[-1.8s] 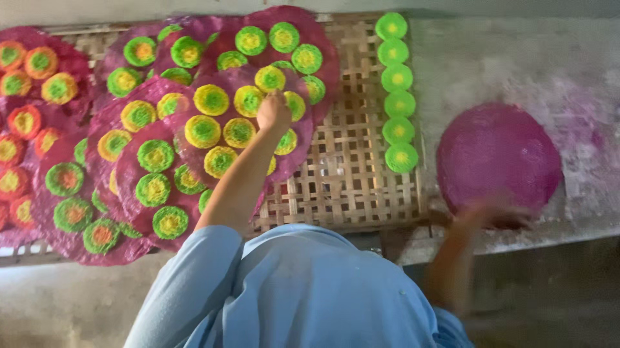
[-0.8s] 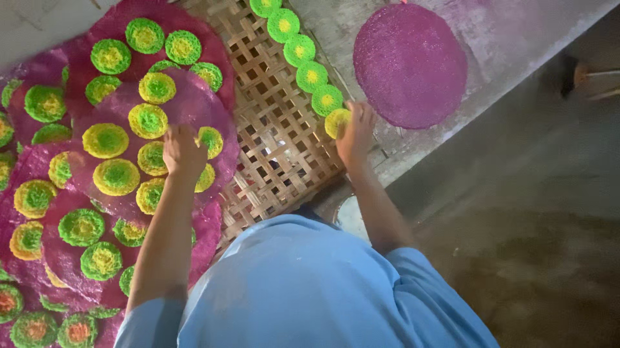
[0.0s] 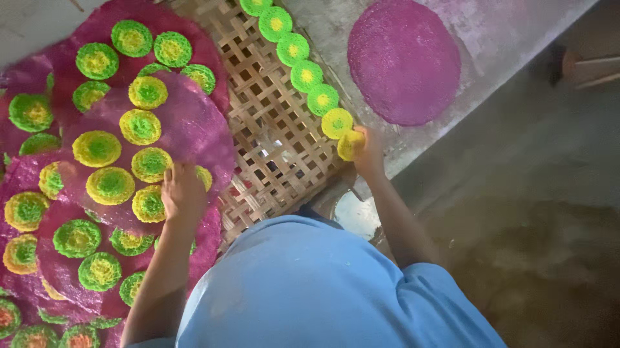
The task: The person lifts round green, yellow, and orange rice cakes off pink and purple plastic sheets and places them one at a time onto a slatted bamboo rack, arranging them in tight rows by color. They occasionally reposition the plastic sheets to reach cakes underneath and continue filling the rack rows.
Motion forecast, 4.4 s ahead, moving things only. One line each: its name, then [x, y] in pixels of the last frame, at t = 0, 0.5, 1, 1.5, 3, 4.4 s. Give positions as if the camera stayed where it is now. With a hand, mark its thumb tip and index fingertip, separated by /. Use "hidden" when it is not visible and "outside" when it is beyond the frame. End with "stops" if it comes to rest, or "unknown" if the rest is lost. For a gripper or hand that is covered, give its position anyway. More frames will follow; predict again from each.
yellow rice cake with green center: [351, 145] [331, 181] stops
yellow rice cake with green center: [199, 179] [241, 171] [227, 13] [214, 33] stops
yellow rice cake with green center: [147, 93] [147, 93] [147, 93] [167, 108] [226, 60] [226, 60]
yellow rice cake with green center: [139, 127] [139, 127] [139, 127] [139, 127] [233, 86] [231, 103]
yellow rice cake with green center: [97, 149] [97, 149] [97, 149] [97, 149] [101, 179] [246, 123]
yellow rice cake with green center: [151, 164] [151, 164] [151, 164] [151, 164] [151, 164] [197, 214]
left hand: [201, 182]/[191, 164] [242, 171]/[226, 154] [148, 102]/[128, 88] [166, 106]/[148, 104] [87, 183]/[64, 186] [199, 227]/[189, 214]
right hand: [352, 138]/[357, 126] [245, 149]/[234, 156] outside [180, 73]/[182, 73] [230, 85]/[220, 68] [199, 195]/[198, 205]

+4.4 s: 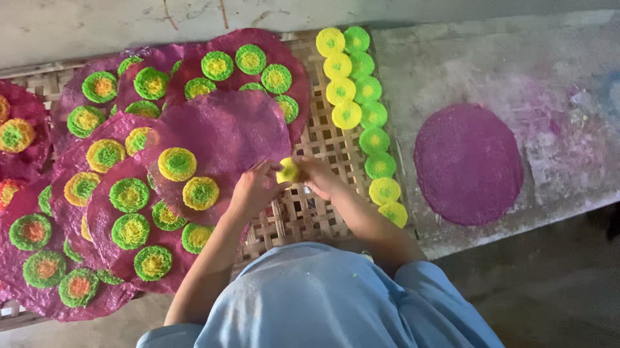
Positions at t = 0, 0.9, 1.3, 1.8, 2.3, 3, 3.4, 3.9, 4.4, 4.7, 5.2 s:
light purple plastic sheet: [218, 157] [218, 157] [218, 157] [218, 163] [217, 171] [309, 181] [486, 163] [468, 180] stops
deep pink plastic sheet: [244, 83] [244, 83] [244, 83] [244, 83] [244, 83] [244, 83] [244, 83] [244, 83] [244, 83] [244, 83] [243, 99]
yellow rice cake with green center: [288, 171] [345, 144] stops
yellow rice cake with green center: [201, 192] [270, 195] [341, 174] [349, 168] stops
yellow rice cake with green center: [177, 163] [177, 163] [184, 170] [228, 206] [350, 196] stops
green rice cake with yellow center: hidden hidden hidden hidden hidden [234, 168] [230, 160] [271, 181] [353, 235] [350, 229] hidden
left hand: [282, 186]/[276, 171] [263, 224]/[258, 206] [176, 181]/[157, 158] [228, 227]/[220, 223] [278, 235]/[273, 206] [324, 251]/[329, 227] [224, 157]/[213, 145] [268, 186]/[262, 171] [252, 218]/[254, 205] [185, 165]/[159, 151] [181, 125]/[166, 101]
right hand: [297, 154]/[287, 165] [277, 202]/[272, 201] [340, 179]/[344, 165] [278, 214]/[276, 208] [351, 207]/[358, 193] [356, 183]/[358, 169] [517, 201]/[516, 196] [289, 215]/[288, 195] [358, 238]/[361, 222] [339, 226]/[352, 213] [269, 123]/[264, 108]

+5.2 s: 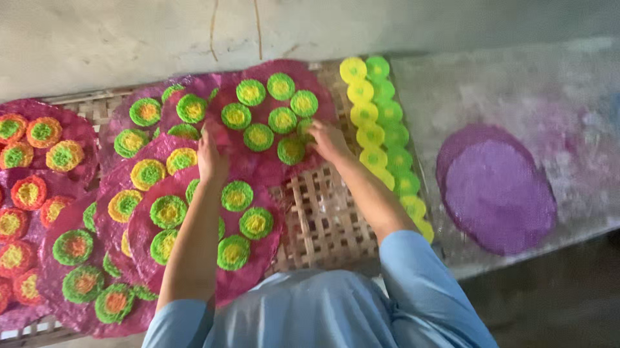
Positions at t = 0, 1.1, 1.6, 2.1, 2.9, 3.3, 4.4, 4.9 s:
deep pink plastic sheet: [271, 122] [233, 127] [235, 133] [235, 143] stops
green rice cake with yellow center: [306, 129] [324, 77] [321, 82] stops
green rice cake with yellow center: [281, 86] [253, 104] [280, 109] [329, 102] stops
green rice cake with yellow center: [304, 103] [304, 103] [304, 103] [275, 128] [328, 120] [328, 116] [329, 122] [331, 126]
green rice cake with yellow center: [282, 120] [282, 120] [282, 120] [282, 120] [249, 144] [269, 144] [334, 150] [334, 150]
green rice cake with yellow center: [292, 149] [292, 149] [292, 149] [292, 149] [292, 149] [282, 156] [249, 177] [252, 173]
left hand: [225, 144]/[213, 122] [248, 97]/[240, 79] [290, 103]/[275, 92] [270, 122]/[262, 110] [240, 139]/[232, 123] [270, 147]/[264, 144] [245, 177]/[237, 161] [252, 175]/[246, 161]
right hand: [306, 143]/[302, 128] [323, 62]/[326, 50] [278, 95]/[273, 99] [325, 91]/[329, 74] [328, 116]/[331, 103] [297, 131]/[292, 134] [332, 111]/[331, 107] [337, 109]/[338, 93]

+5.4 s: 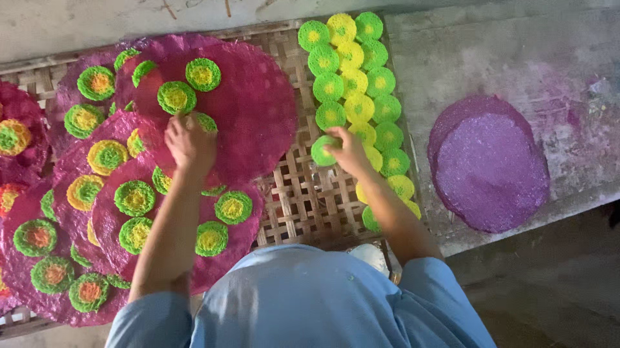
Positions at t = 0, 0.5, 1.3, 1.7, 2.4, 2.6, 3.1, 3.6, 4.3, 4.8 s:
deep pink plastic sheet: [215, 113] [215, 113] [221, 116] [236, 142] [206, 189] [208, 192] [234, 215] [209, 201] [416, 150] [492, 155]
green rice cake with yellow center: [325, 151] [327, 144] [342, 141] stops
green rice cake with yellow center: [201, 126] [218, 127] [336, 174] [348, 168] stops
green rice cake with yellow center: [176, 98] [176, 98] [176, 98] [212, 115] [341, 204] [347, 203] [355, 193] stops
green rice cake with yellow center: [203, 74] [203, 74] [203, 74] [203, 74] [203, 74] [203, 74] [273, 186] [350, 232] [361, 222] [361, 222]
left hand: [211, 129]/[189, 108] [212, 142]/[212, 139] [156, 127]/[121, 112] [168, 141]/[166, 118] [111, 192]/[104, 181] [135, 178]/[128, 166] [214, 217]/[223, 204] [142, 204]/[144, 185] [305, 213]/[306, 192] [233, 193]/[227, 179]
right hand: [324, 147]/[328, 132] [313, 141]/[315, 129] [337, 176]/[337, 159] [212, 160]/[222, 134] [336, 212]/[343, 203] [342, 216]/[352, 201] [250, 217]/[252, 202] [350, 248]/[360, 238] [483, 181]/[479, 168] [546, 197]/[561, 197]

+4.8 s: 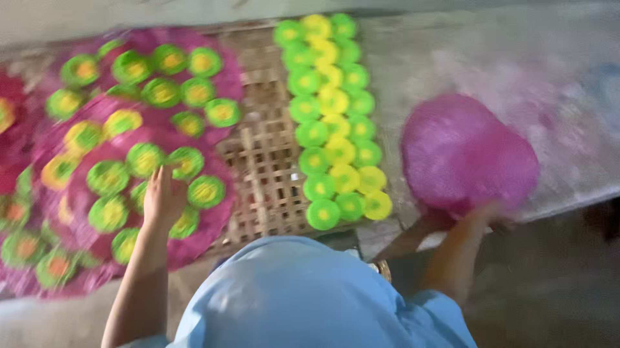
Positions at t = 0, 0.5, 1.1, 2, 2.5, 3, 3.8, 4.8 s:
pink-purple plastic sheet: [172, 85] [172, 85] [179, 87] outside outside stops
pink plastic sheet: [155, 198] [155, 198] [155, 198] [155, 198] [148, 194] [146, 120] [159, 121] [159, 121]
green rice cake with yellow center: [205, 191] [205, 191] [205, 191] [205, 191] [211, 194] [220, 126] stops
green rice cake with yellow center: [184, 162] [184, 162] [184, 162] [184, 162] [188, 164] [191, 91] [249, 33] [255, 32]
green rice cake with yellow center: [145, 159] [145, 159] [145, 159] [145, 159] [141, 158] [146, 78] [165, 73] [264, 57]
green rice cake with yellow center: [137, 198] [137, 198] [137, 198] [137, 198] [152, 196] [169, 117] stops
green rice cake with yellow center: [183, 221] [183, 221] [183, 221] [183, 221] [175, 220] [184, 143] stops
green rice cake with yellow center: [127, 246] [127, 246] [127, 246] [127, 246] [117, 240] [131, 153] stops
green rice cake with yellow center: [108, 214] [108, 214] [108, 214] [108, 214] [101, 208] [106, 173] [114, 116] [114, 116]
green rice cake with yellow center: [108, 177] [108, 177] [108, 177] [108, 177] [112, 175] [131, 89] stops
left hand: [184, 180]/[178, 165] [118, 141]/[104, 130] [83, 68]/[68, 66] outside [82, 155]/[78, 149] [135, 93]/[117, 76] [158, 68]/[153, 66] [152, 113]/[147, 100]
right hand: [502, 196]/[518, 196] [189, 151]/[185, 142] [199, 74]/[208, 60] [67, 64]/[60, 48] [178, 143]/[182, 143] [174, 96]/[173, 83] [239, 9]/outside [258, 43]/[257, 28]

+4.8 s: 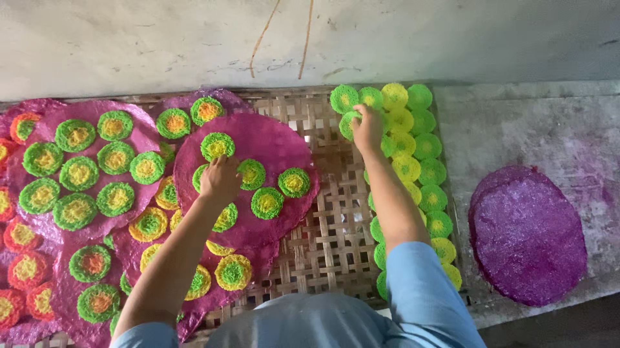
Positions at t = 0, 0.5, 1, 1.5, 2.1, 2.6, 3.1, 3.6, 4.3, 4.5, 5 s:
pink plastic sheet: [247, 184] [247, 184] [247, 184] [247, 184] [247, 184] [247, 184] [247, 184] [247, 184] [247, 184] [247, 184] [254, 203]
green rice cake with yellow center: [294, 182] [294, 182] [298, 185] [338, 179] [355, 172] stops
green rice cake with yellow center: [250, 174] [317, 172] [352, 150] stops
green rice cake with yellow center: [266, 203] [266, 203] [266, 203] [270, 206] [301, 217] [353, 198] stops
green rice cake with yellow center: [224, 217] [224, 217] [224, 217] [224, 217] [224, 217] [221, 213] [283, 244] [352, 234] [357, 239] stops
green rice cake with yellow center: [204, 178] [204, 178] [204, 178] [204, 178] [204, 178] [204, 178] [204, 178] [216, 188] [310, 267] [349, 272] [359, 280]
green rice cake with yellow center: [217, 148] [217, 148] [217, 148] [217, 148] [217, 148] [217, 148] [217, 148] [217, 148] [217, 148] [217, 148] [238, 166]
left hand: [241, 174]/[236, 161] [306, 190]/[299, 174] [294, 182]/[288, 169] [279, 212]/[269, 191] [301, 229]/[294, 213] [222, 221]/[199, 204] [283, 256]/[276, 237] [216, 185]/[197, 165] [262, 250]/[250, 212] [222, 184]/[183, 157] [221, 186]/[225, 171]
right hand: [353, 115]/[355, 102] [319, 169]/[317, 163] [356, 146]/[365, 125] [340, 185]/[343, 185] [315, 207]/[318, 200] [356, 198]/[361, 186] [294, 243]/[285, 237] [358, 234]/[364, 220] [316, 263]/[315, 251] [352, 270]/[361, 255] [312, 251]/[327, 234]

